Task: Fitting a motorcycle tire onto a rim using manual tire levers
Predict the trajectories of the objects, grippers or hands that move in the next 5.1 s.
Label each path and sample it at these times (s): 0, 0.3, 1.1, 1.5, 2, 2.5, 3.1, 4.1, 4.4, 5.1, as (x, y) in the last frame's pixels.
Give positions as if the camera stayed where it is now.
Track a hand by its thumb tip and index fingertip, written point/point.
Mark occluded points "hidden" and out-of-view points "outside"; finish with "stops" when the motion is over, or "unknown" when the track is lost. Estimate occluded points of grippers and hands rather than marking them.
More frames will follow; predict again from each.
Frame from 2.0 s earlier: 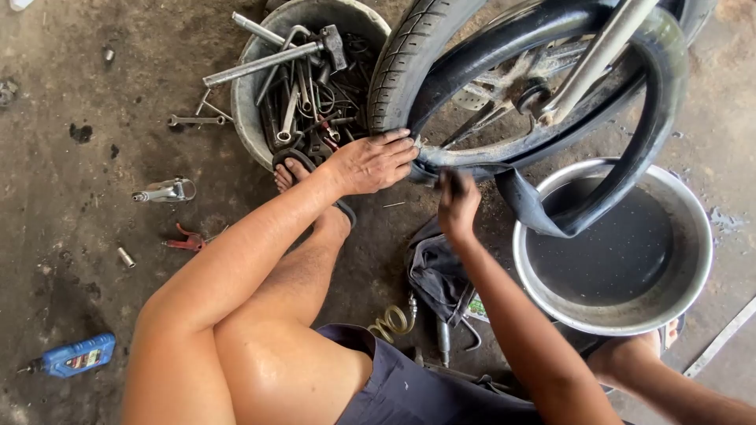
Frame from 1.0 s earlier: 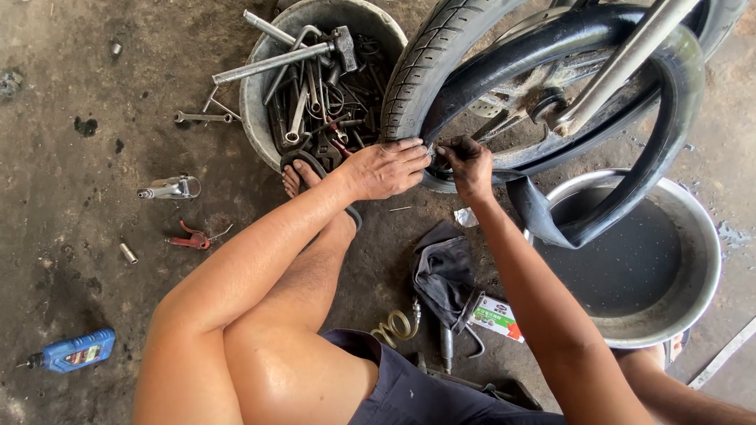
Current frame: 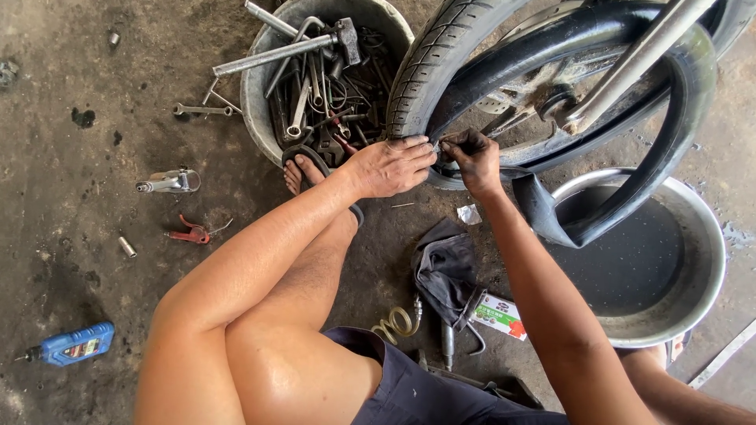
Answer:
black rubber inner tube: (593, 25) (594, 27) (592, 25) (589, 26) (594, 25) (591, 27) (587, 30) (583, 30) stops

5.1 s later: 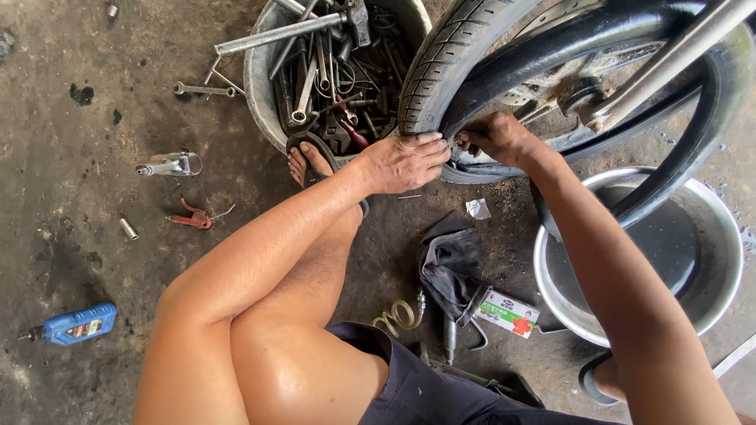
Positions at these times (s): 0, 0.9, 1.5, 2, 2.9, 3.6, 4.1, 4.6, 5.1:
right hand: (463, 138)/(462, 147) (459, 133)/(460, 140) (459, 129)/(469, 141) (450, 128)/(472, 137) (458, 138)/(460, 140) (458, 144)/(457, 137) (460, 138)/(463, 141) (460, 142)/(462, 141) (458, 144)/(460, 137)

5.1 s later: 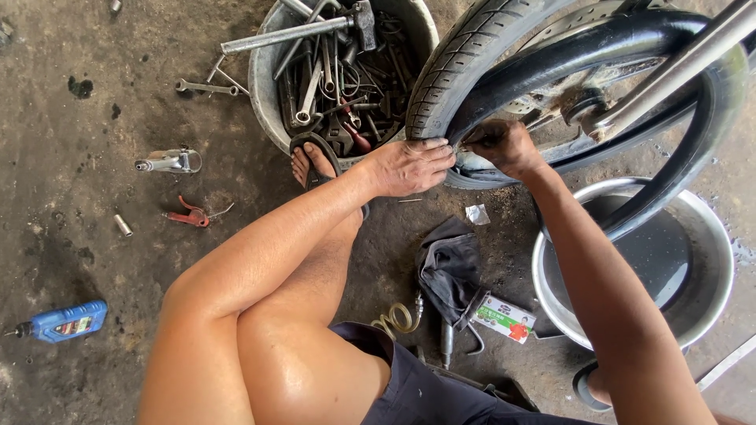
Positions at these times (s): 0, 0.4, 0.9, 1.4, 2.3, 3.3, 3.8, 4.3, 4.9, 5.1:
black rubber inner tube: (617, 33) (617, 32) (617, 33) (614, 31) (617, 32) (623, 33) (622, 32) (621, 32) (624, 32) (637, 29)
right hand: (462, 149)/(464, 142) (462, 148)/(469, 143) (461, 143)/(471, 144) (465, 139)/(474, 146) (468, 139)/(472, 157) (462, 138)/(473, 160) (459, 143)/(473, 156) (460, 138)/(469, 161) (466, 154)/(471, 148) (491, 162)/(508, 180)

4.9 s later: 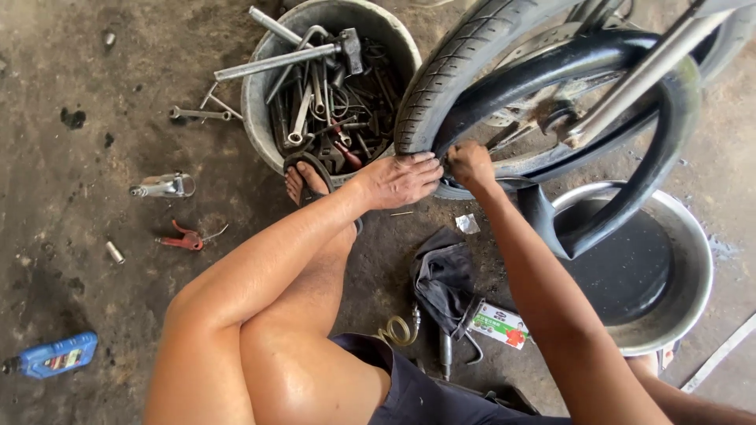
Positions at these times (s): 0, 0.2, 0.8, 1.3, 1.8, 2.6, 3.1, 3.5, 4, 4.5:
black rubber inner tube: (586, 51) (596, 48) (651, 51) (654, 50) (633, 45) (725, 57) (727, 77) (704, 91) (668, 95) (682, 112)
motorcycle front wheel with tire: (550, 107) (554, 107) (558, 97) (546, 93) (548, 99) (556, 95) (544, 94) (538, 94) (534, 97) (543, 98)
left hand: (427, 188)/(429, 184) (428, 192)/(436, 183) (447, 189)/(443, 179) (457, 204)/(461, 193) (466, 200)/(465, 197) (437, 170)/(434, 175) (460, 211)/(462, 208) (475, 194)/(473, 190) (467, 198)/(463, 200) (454, 184)/(447, 187)
right hand: (453, 166)/(457, 161) (476, 172)/(494, 189) (589, 264)/(593, 247) (586, 159)/(609, 133) (493, 192)/(493, 190) (589, 187)/(588, 162) (637, 161)/(665, 137) (539, 198)/(525, 190) (481, 201)/(483, 206) (613, 172)/(603, 148)

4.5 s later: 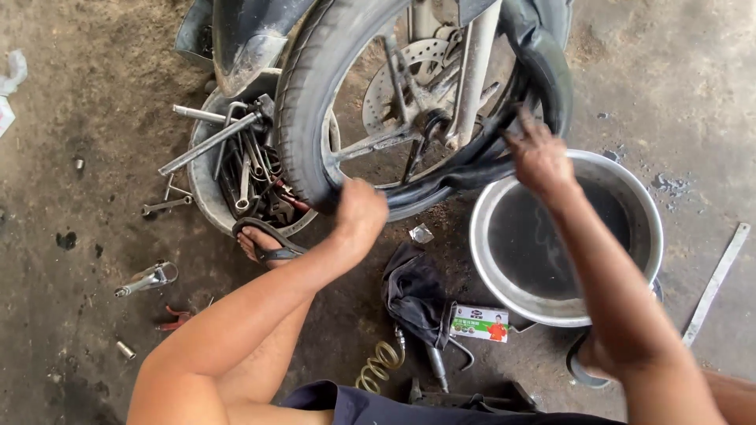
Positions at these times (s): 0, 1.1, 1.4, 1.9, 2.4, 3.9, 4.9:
black rubber inner tube: (546, 83) (546, 73) (522, 90) (499, 143) (450, 177) (427, 179) (425, 192)
left hand: (374, 206)/(371, 210) (406, 213)/(408, 211) (400, 212)/(400, 215) (349, 193)/(345, 195) (398, 213)/(402, 201) (373, 204)/(388, 184) (401, 218)/(403, 215)
right hand: (515, 151)/(498, 132) (428, 197)/(430, 195) (410, 226)/(420, 210) (409, 219)/(406, 210) (536, 103)/(541, 93) (454, 185)/(449, 169) (440, 191)/(434, 194)

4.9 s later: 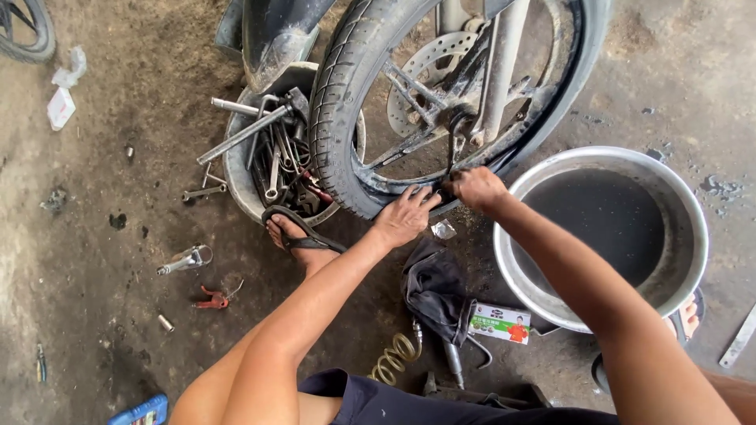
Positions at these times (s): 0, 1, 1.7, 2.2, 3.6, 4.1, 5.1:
left hand: (420, 214)/(422, 211) (416, 210)/(413, 218) (405, 212)/(403, 219) (410, 211)/(409, 217) (453, 200)/(450, 201) (457, 193)/(455, 189) (448, 229)/(448, 228)
right hand: (462, 188)/(456, 191) (460, 186)/(453, 191) (471, 175)/(471, 165) (477, 192)/(475, 188) (467, 193)/(469, 189) (494, 169)/(497, 166) (477, 207)/(477, 187)

